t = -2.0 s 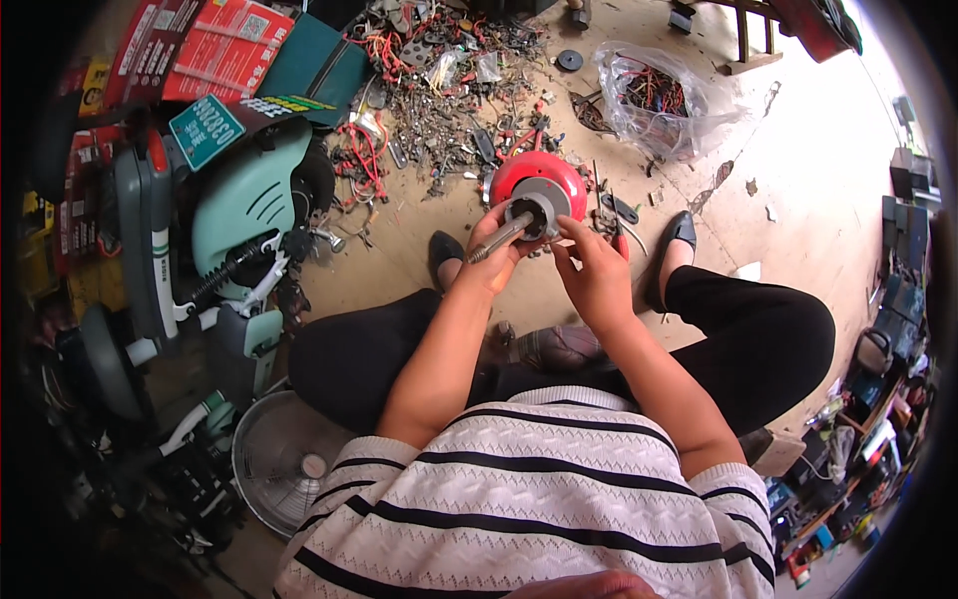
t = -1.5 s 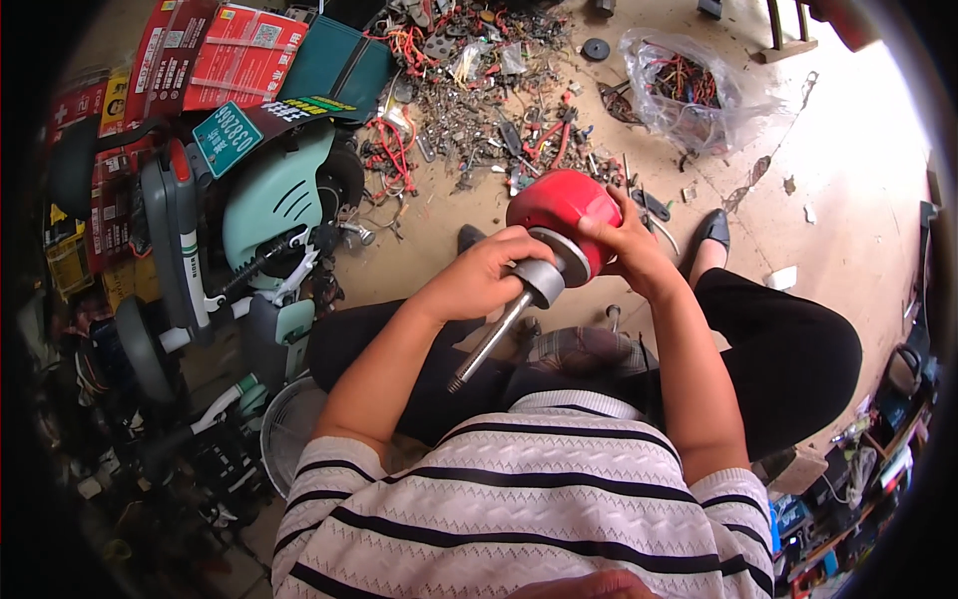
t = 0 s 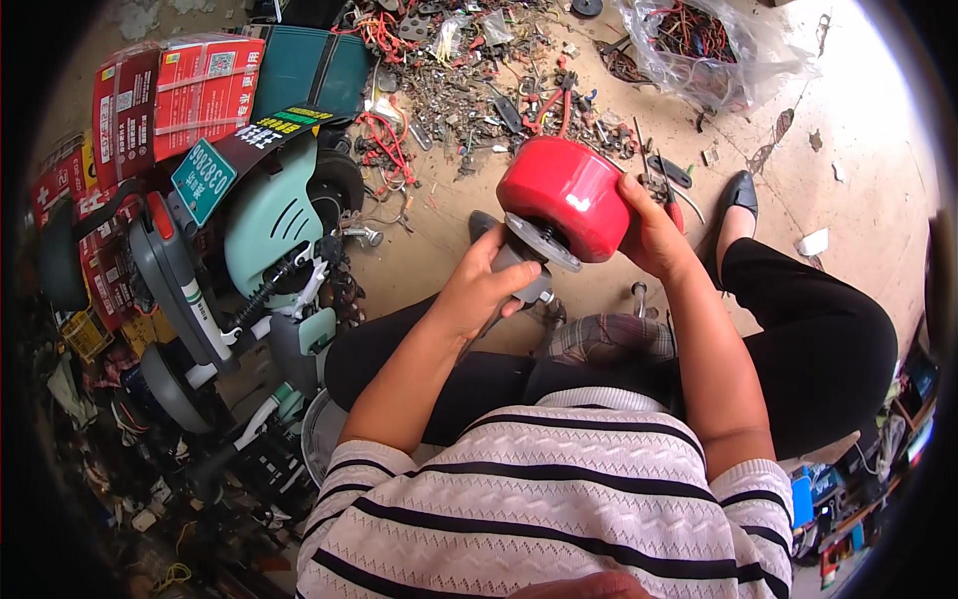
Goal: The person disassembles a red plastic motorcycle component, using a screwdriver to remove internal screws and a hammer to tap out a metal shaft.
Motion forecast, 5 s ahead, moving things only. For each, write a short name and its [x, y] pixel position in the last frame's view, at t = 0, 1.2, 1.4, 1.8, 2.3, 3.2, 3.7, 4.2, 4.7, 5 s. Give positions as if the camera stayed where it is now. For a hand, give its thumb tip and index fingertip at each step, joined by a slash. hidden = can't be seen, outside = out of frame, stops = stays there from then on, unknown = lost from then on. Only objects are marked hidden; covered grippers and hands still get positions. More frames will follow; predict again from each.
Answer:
red plastic housing: [566, 195] [555, 190] [568, 194] [579, 191] [576, 214] [567, 230] [570, 232] [569, 238] [624, 223] [628, 239]
metal shaft with round flange: [524, 262] [520, 241] [535, 228] [549, 214] [567, 217] [557, 240] [569, 238] [560, 236] [676, 225] [676, 235]
left hand: [535, 266]/[536, 235] [534, 257]/[492, 202] [551, 242]/[517, 212] [569, 194]/[560, 211] [550, 193]/[555, 224] [578, 246]/[551, 208] [559, 250]/[531, 206] [542, 215]/[556, 216] [621, 206]/[598, 188] [634, 239]/[612, 188]
right hand: [623, 171]/[586, 174] [596, 176]/[580, 184] [595, 170]/[588, 184] [593, 173]/[605, 178] [591, 222]/[604, 189] [568, 274]/[598, 204] [596, 257]/[603, 205] [572, 258]/[588, 249] [690, 236]/[686, 209] [676, 264]/[675, 212]

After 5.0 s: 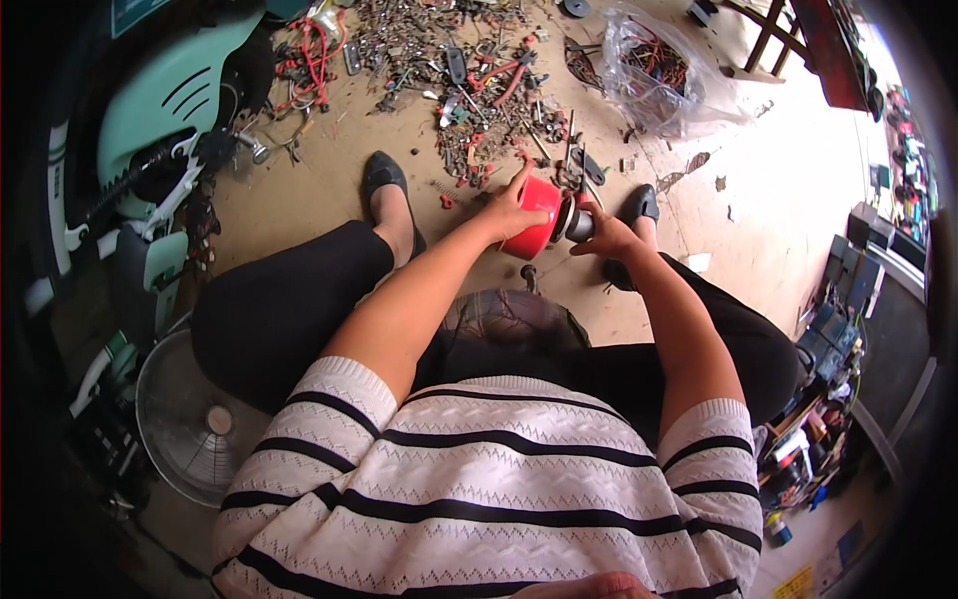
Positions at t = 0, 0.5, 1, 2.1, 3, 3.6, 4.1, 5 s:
red plastic housing: [531, 217] [497, 216] [515, 173] [510, 172] [522, 167] [497, 152] stops
metal shaft with round flange: [578, 225] [539, 221] [546, 188] [560, 192] [563, 185] [595, 165] [553, 157] [591, 168]
yellow-handled hammer: outside outside outside outside outside [562, 197] [607, 164] [669, 152]
left hand: [545, 215]/[531, 165] [499, 178]/[489, 169] [508, 145]/[495, 139] [499, 150]/[492, 144] [516, 150]/[502, 147] [472, 122]/[479, 139] [479, 112]/[479, 127] [479, 111]/[476, 119]
right hand: [573, 251]/[580, 204] [540, 244]/[539, 214] [549, 180]/[543, 165] [540, 113]/[554, 105] outside [565, 237]/[573, 223] [598, 208]/[605, 200] [674, 176]/[680, 165]

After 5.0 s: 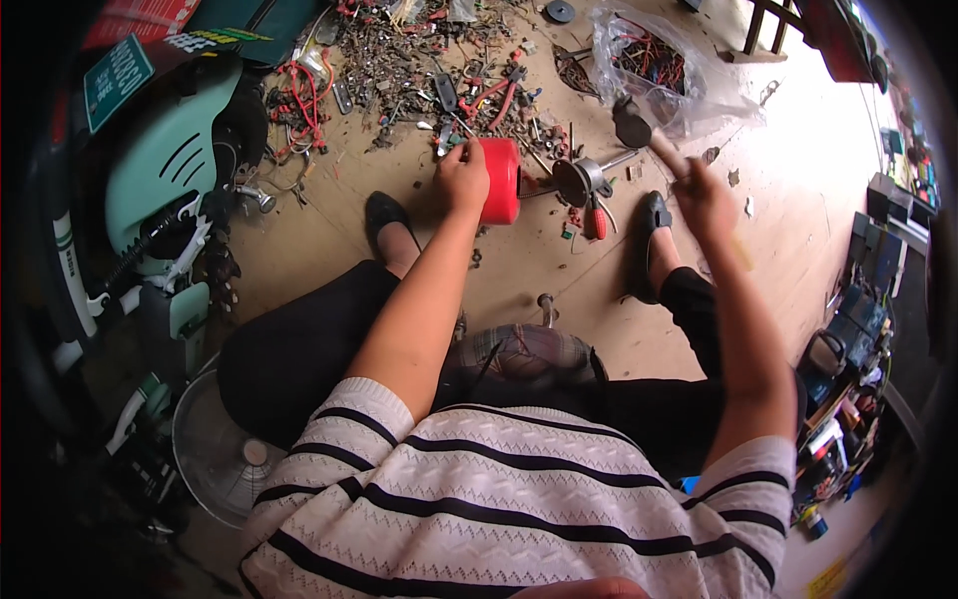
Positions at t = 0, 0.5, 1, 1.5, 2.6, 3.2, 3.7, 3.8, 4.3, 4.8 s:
metal shaft with round flange: [587, 177] [587, 177] [587, 177] [587, 177] [614, 185] [640, 165] [637, 188] [637, 188] [699, 162] [736, 207]
yellow-handled hammer: [672, 159] [718, 230] stops
grey cable: [536, 192] [536, 192] [536, 192] [509, 200] [522, 190] [530, 188] [515, 186] [517, 181] [560, 188] [578, 201]
left hand: [474, 138]/[473, 145] [466, 140]/[461, 147] [463, 146]/[461, 151] [458, 146]/[461, 141] [478, 146]/[477, 138] [474, 146]/[471, 134] [491, 163]/[457, 139] [495, 166]/[463, 140] [512, 160]/[489, 138] [492, 144]/[472, 129]
right hand: [681, 182]/[686, 169] [732, 238]/[731, 233] [637, 203]/[633, 188] [517, 217]/[518, 217] [526, 195]/[536, 197] [540, 199]/[548, 199] [530, 199]/[531, 204] [525, 196]/[527, 201] [580, 208]/[587, 204] [626, 229]/[623, 223]

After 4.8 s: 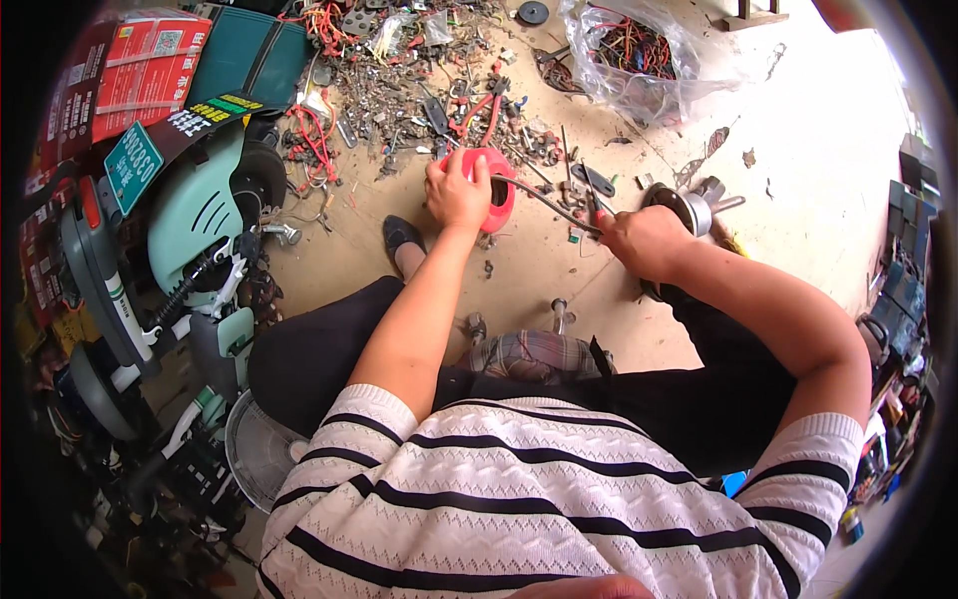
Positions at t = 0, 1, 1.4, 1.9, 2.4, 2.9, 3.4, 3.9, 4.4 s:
metal shaft with round flange: [690, 210] [679, 142] [679, 142] [679, 142] [679, 142] [679, 142] [711, 164] [709, 169] [710, 177]
grey cable: [560, 211] [589, 193] [583, 199] [584, 230] [604, 211] [615, 216] [561, 209] [549, 180] [553, 214]
left hand: [482, 161]/[462, 149] [488, 174]/[464, 154] [490, 171]/[465, 153] [481, 169]/[458, 154] [503, 175]/[479, 154] [507, 173]/[484, 151] [495, 167]/[472, 149] [489, 177]/[469, 154] [495, 181]/[475, 156]
right hand: [616, 233]/[616, 225] [500, 201]/[506, 199] [507, 199]/[510, 196] [523, 220]/[523, 220] [536, 207]/[537, 208] [563, 217]/[562, 215] [599, 219]/[600, 213] [593, 170]/[595, 167] [595, 225]/[602, 217]

